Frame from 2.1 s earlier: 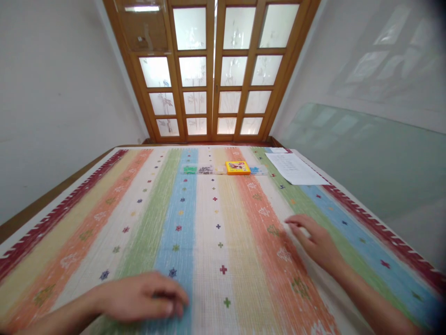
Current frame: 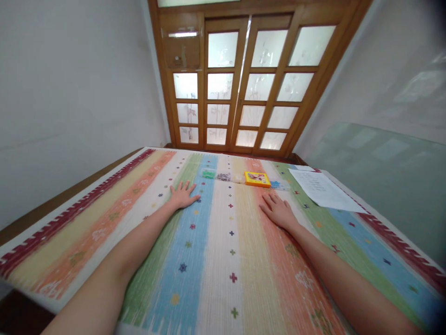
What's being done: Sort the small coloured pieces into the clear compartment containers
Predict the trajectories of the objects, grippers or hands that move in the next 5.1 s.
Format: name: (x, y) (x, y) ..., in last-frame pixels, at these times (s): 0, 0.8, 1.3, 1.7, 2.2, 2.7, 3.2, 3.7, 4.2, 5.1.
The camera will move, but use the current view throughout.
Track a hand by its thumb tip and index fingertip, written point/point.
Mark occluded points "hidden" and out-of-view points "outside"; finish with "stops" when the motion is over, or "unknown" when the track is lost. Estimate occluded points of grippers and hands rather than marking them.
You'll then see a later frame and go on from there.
left hand: (200, 195)/(196, 184) (200, 195)/(199, 188) (201, 191)/(199, 189) (212, 200)/(211, 194) (218, 195)/(216, 189) stops

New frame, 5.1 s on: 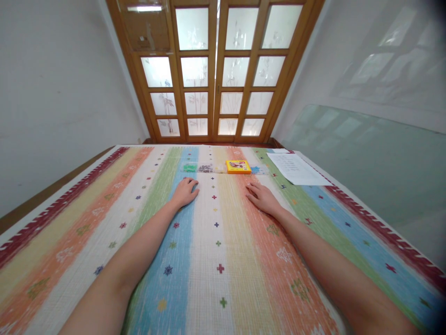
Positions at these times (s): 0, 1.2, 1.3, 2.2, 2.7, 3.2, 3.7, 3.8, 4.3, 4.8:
clear plastic bag for blue pieces: (259, 169) (259, 169) (259, 169) (259, 169) (261, 171) (259, 172) (256, 184) (249, 184) (205, 185) (205, 186)
bunch of small blue pieces: (255, 169) hidden hidden hidden hidden (254, 171) (252, 184) (246, 185) (204, 186) (204, 188)
left hand: (198, 190)/(199, 184) (205, 191)/(204, 180) (205, 191)/(204, 180) (192, 171)/(188, 164) (189, 172)/(188, 167) (191, 175)/(190, 166) (189, 179)/(191, 173) (192, 182)/(194, 176) (203, 193)/(202, 179) (204, 194)/(203, 177)
right hand: (248, 195)/(246, 188) (244, 174)/(248, 166) (242, 175)/(247, 167) (245, 175)/(248, 168) (248, 175)/(251, 169) (251, 174)/(256, 167) (253, 188)/(254, 181) (248, 191)/(246, 182) (207, 191)/(205, 182) (212, 186)/(207, 181)

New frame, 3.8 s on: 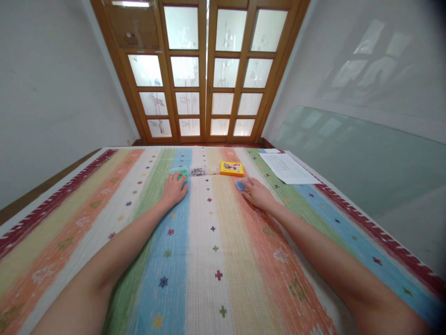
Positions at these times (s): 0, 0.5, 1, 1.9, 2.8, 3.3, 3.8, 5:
clear plastic bag for blue pieces: (243, 185) (199, 188) (199, 188) (198, 185) (199, 182) (197, 182) (197, 183) hidden
bunch of small blue pieces: (240, 186) (198, 188) (199, 191) (198, 190) (198, 194) stops
left hand: (186, 185)/(188, 179) (197, 196)/(197, 181) (199, 198)/(197, 180) (193, 191)/(192, 172) (193, 188)/(193, 174) (193, 181)/(193, 175) (198, 186)/(195, 174) (202, 202)/(204, 188)
right hand: (243, 192)/(241, 183) (202, 194)/(199, 185) (207, 189)/(201, 183) (209, 182)/(203, 176) (207, 190)/(204, 176) (203, 189)/(200, 175) (204, 192)/(198, 178) (230, 175)/(233, 164)

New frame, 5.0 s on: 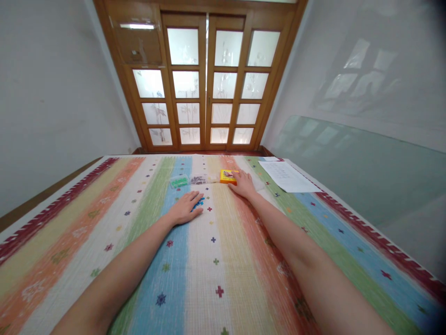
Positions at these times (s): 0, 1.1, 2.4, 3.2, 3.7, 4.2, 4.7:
yellow plastic box: (230, 176) (229, 179) (206, 189) (200, 181) (199, 181) (201, 181) (203, 178)
left hand: (202, 211)/(204, 196) (206, 203)/(209, 204) unknown
right hand: (230, 184)/(233, 172) (231, 182)/(230, 177) (216, 184)/(213, 182) (222, 179)/(217, 175) (221, 184)/(214, 180) (225, 181)/(217, 175) (210, 191)/(204, 184)

